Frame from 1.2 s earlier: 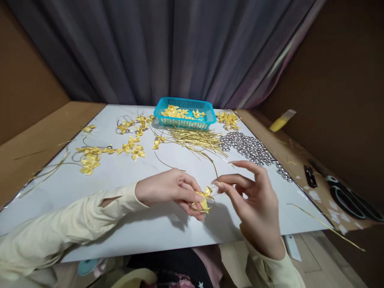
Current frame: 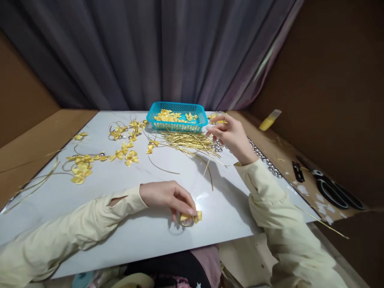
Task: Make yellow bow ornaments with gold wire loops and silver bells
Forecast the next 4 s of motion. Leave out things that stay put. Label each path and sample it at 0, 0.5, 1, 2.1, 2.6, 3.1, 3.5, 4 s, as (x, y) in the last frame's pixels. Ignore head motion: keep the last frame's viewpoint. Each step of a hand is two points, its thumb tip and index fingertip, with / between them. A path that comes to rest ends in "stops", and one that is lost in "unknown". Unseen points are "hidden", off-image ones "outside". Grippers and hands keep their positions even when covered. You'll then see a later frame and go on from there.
yellow bow ornament with gold loop: (191, 218) (189, 192) (190, 192) (192, 195) (192, 195) (192, 195) (185, 192) (239, 189)
black thread snips: (298, 171) hidden hidden (207, 195) (205, 195) (205, 195) (211, 195) (269, 180)
left hand: (197, 215)/(198, 218) (197, 185)/(195, 190) (196, 179)/(197, 187) (198, 182)/(200, 186) (198, 182)/(201, 185) (198, 181)/(200, 184) (193, 174)/(195, 176) (174, 154)/(170, 161)

